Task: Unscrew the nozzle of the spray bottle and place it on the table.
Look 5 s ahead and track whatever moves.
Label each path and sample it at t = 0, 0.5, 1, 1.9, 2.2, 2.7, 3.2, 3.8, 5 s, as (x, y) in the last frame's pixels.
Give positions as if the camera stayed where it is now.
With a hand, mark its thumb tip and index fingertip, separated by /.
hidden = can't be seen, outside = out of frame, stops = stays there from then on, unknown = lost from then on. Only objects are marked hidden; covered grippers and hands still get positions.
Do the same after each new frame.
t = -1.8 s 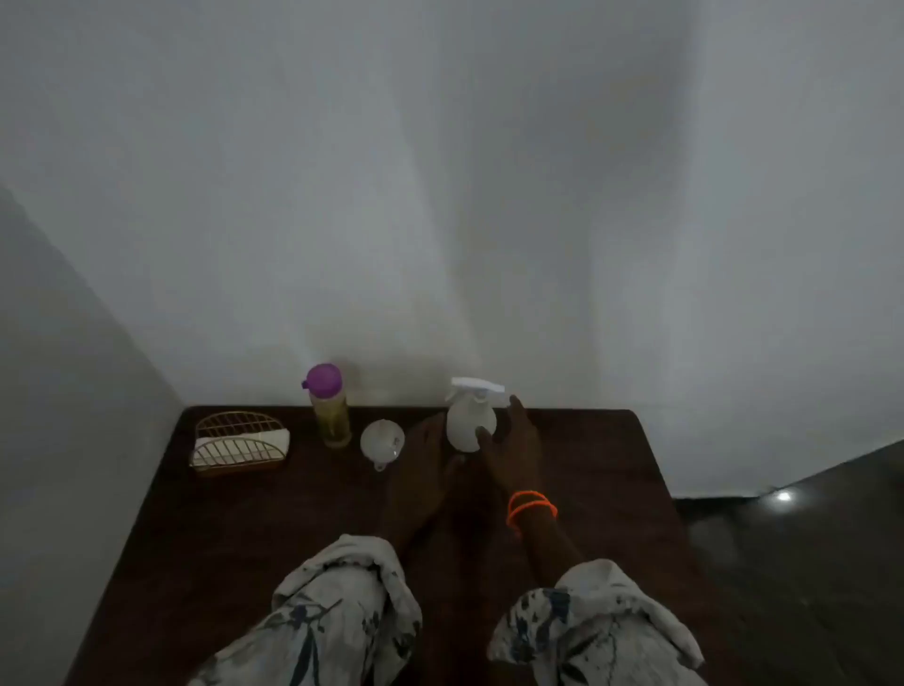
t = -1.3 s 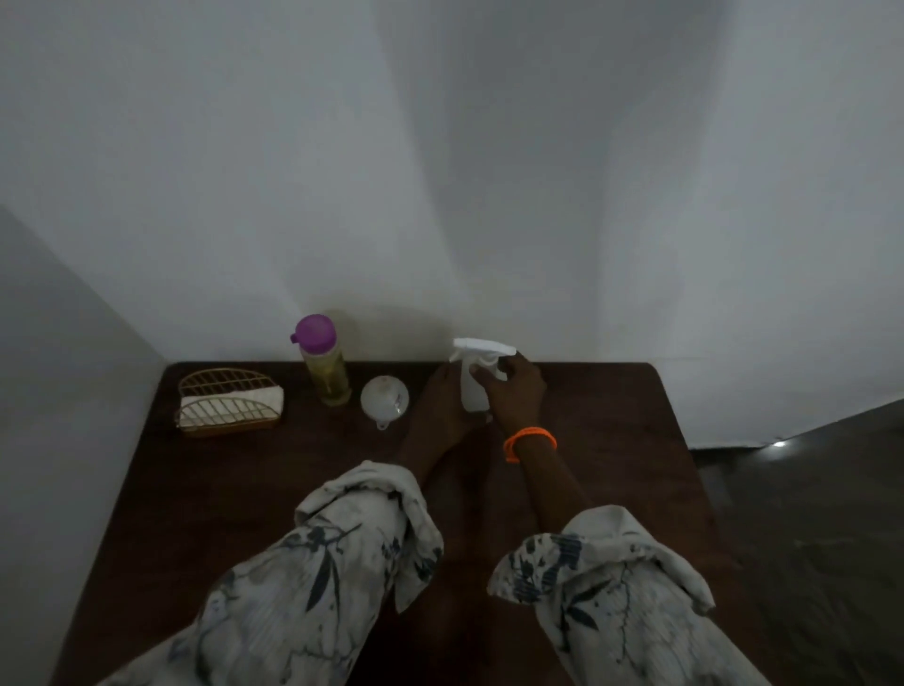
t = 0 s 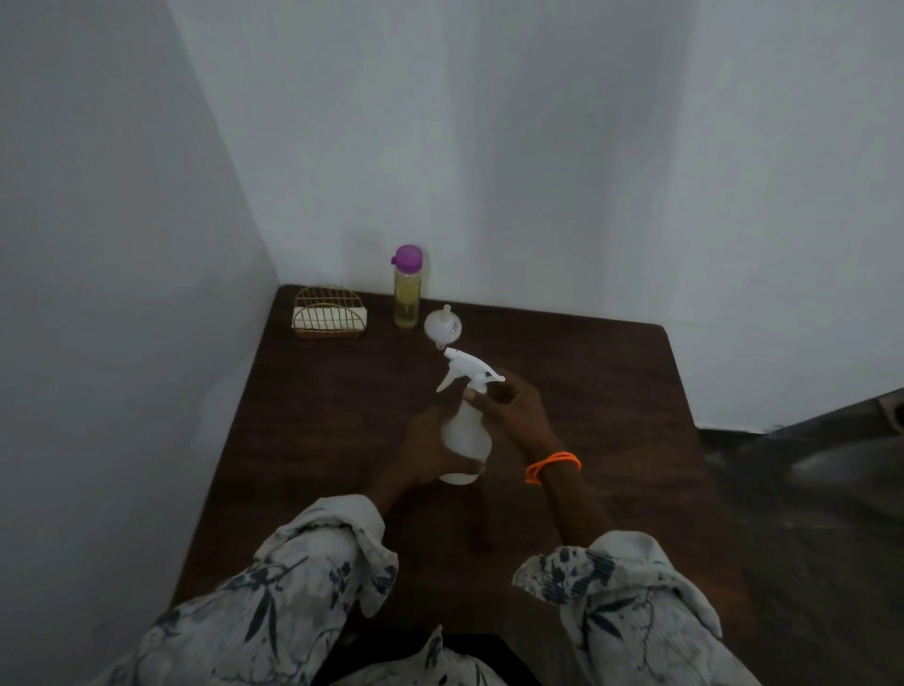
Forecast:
translucent white spray bottle body: (465, 441) (470, 433) (475, 427) (476, 429) (473, 429) (468, 421) (451, 410) (445, 402) (450, 397)
white trigger spray nozzle with tube: (470, 369) (473, 360) (482, 353) (487, 353) (487, 354) (498, 322) (497, 310) (492, 298) (553, 270)
left hand: (486, 469)/(460, 412) (490, 460)/(462, 406) (496, 458)/(466, 400) (495, 459)/(468, 398) (492, 460)/(471, 407) (486, 450)/(458, 390) (470, 441)/(443, 385) (464, 430)/(438, 374) (464, 429)/(440, 375)
right hand: (468, 396)/(476, 383) (472, 388)/(486, 364) (490, 385)/(490, 358) (478, 386)/(488, 361) (482, 384)/(487, 363) (491, 356)/(499, 343) (500, 336)/(499, 312) (494, 328)/(491, 301) (547, 301)/(557, 267)

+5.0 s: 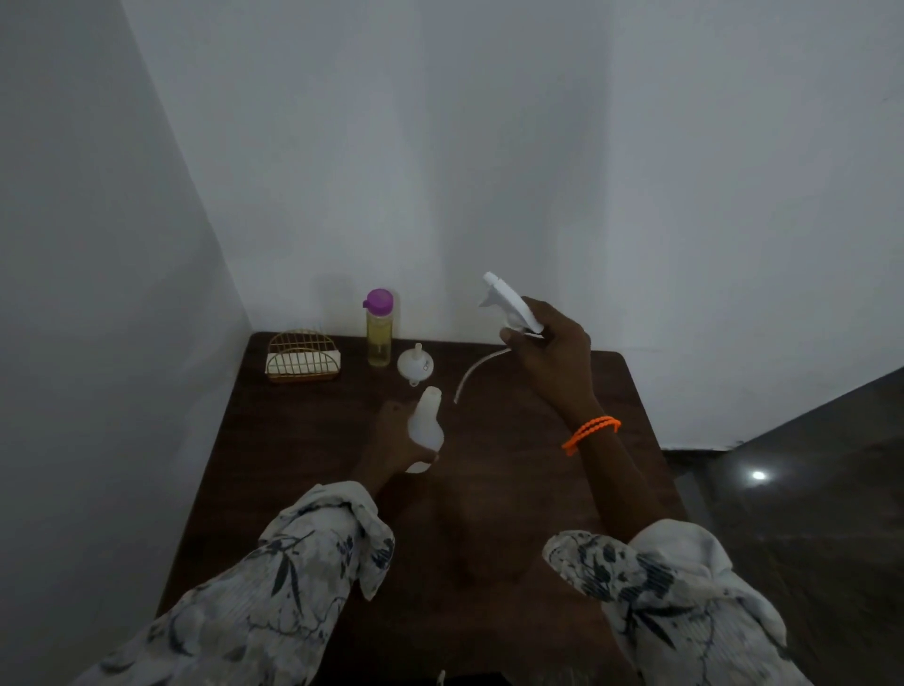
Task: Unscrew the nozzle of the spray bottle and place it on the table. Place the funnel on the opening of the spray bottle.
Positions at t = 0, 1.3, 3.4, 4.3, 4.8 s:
translucent white spray bottle body: (425, 431) (426, 457) (420, 463) stops
white trigger spray nozzle with tube: (511, 306) (477, 435) (470, 444) stops
white plastic funnel: (415, 364) (415, 364) (418, 361) (434, 378) (431, 398)
left hand: (440, 460)/(415, 410) (438, 485)/(415, 429) (408, 380)/(405, 382) (411, 367)/(400, 365) (410, 396)/(410, 396)
right hand: (507, 333)/(514, 302) (480, 448)/(483, 444) (434, 341)/(431, 360) (456, 360)/(451, 367) (457, 397)/(454, 395)

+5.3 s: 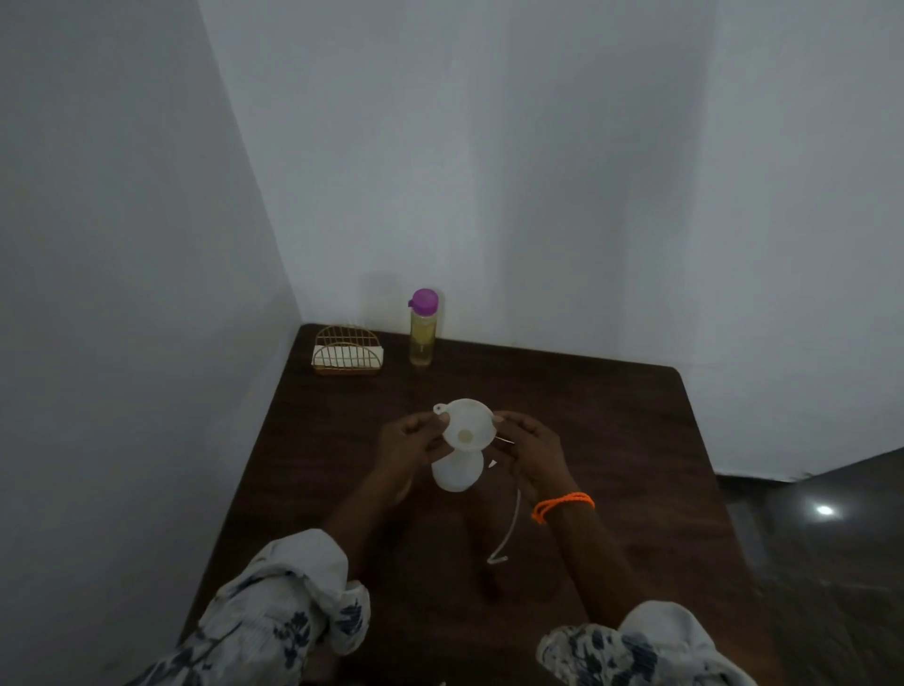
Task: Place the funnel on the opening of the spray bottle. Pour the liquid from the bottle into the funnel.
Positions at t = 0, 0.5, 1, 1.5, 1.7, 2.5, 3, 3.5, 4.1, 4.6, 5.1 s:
clear bottle of yellow liquid: (422, 337) (422, 337) (422, 337) (422, 337) (422, 333) (469, 294) (518, 297) (528, 313) (512, 321) (504, 332) (504, 340)
purple bottle cap: (424, 301) (424, 301) (424, 301) (424, 301) (424, 302) (457, 226) (536, 205) (545, 211) (509, 220) (503, 242) (513, 255)
left hand: (447, 420)/(447, 419) (445, 433)/(445, 430) (415, 391)/(417, 408) (427, 340)/(406, 334) (436, 340)/(410, 313) (477, 268)/(457, 257) (518, 196)/(529, 192) (534, 203)/(557, 186) (532, 240)/(521, 214) (522, 238)/(518, 196) (514, 267)/(535, 217)
right hand: (495, 425)/(490, 421) (495, 434)/(491, 432) (500, 402)/(495, 409) (453, 361)/(457, 358) (435, 358)/(436, 345) (455, 301)/(472, 273) (513, 299)/(515, 270) (530, 308)/(517, 284) (503, 317)/(497, 297) (496, 333)/(491, 304) (497, 342)/(494, 313)

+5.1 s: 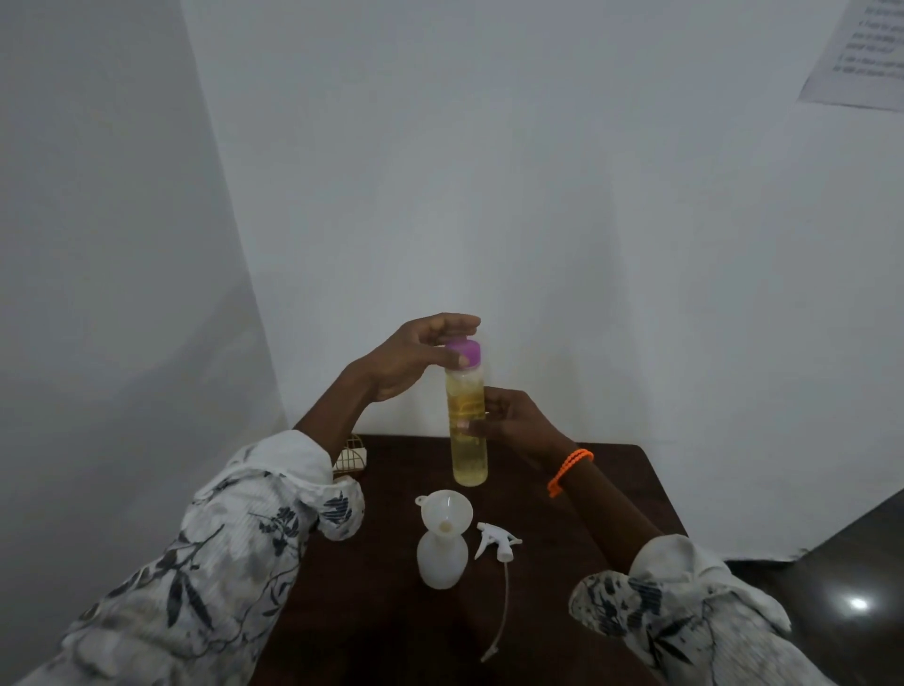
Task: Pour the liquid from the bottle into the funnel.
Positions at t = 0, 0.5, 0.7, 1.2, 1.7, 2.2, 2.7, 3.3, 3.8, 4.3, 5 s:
clear bottle of yellow liquid: (468, 423) (465, 423) (463, 424) (459, 426) (455, 425) (456, 425) (452, 425) (457, 424) (477, 435) (500, 487) (501, 524)
purple bottle cap: (463, 352) (465, 353) (461, 354) (460, 354) (458, 352) (452, 353) (448, 351) (450, 344) (394, 411) (394, 506) (395, 528)
left hand: (466, 361)/(478, 324) (457, 371)/(469, 327) (462, 368)/(469, 321) (454, 363)/(468, 319) (455, 369)/(473, 331) (456, 366)/(465, 327) (457, 361)/(458, 327) (452, 349)/(450, 331) (393, 397)/(411, 395) (417, 476)/(405, 492) (426, 506)/(418, 511)
right hand: (460, 423)/(456, 400) (461, 424)/(457, 400) (457, 423)/(454, 401) (453, 427)/(450, 405) (449, 426)/(448, 403) (450, 427)/(448, 403) (447, 429)/(446, 406) (453, 433)/(453, 411) (476, 449)/(475, 414) (497, 507)/(493, 468) (501, 550)/(494, 503)

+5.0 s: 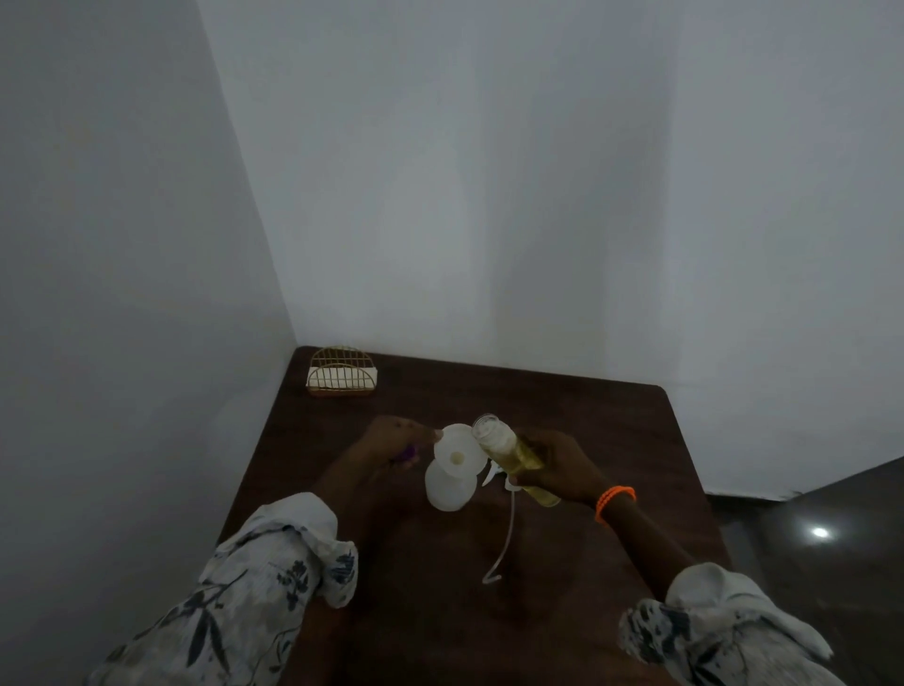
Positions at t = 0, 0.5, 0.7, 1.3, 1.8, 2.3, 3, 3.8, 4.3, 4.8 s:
right hand: (515, 484)/(510, 436) (520, 484)/(514, 435) (519, 482)/(513, 436) (520, 481)/(511, 440) (525, 480)/(516, 435) (526, 477)/(519, 433) (521, 475)/(519, 428) (526, 476)/(521, 423) stops

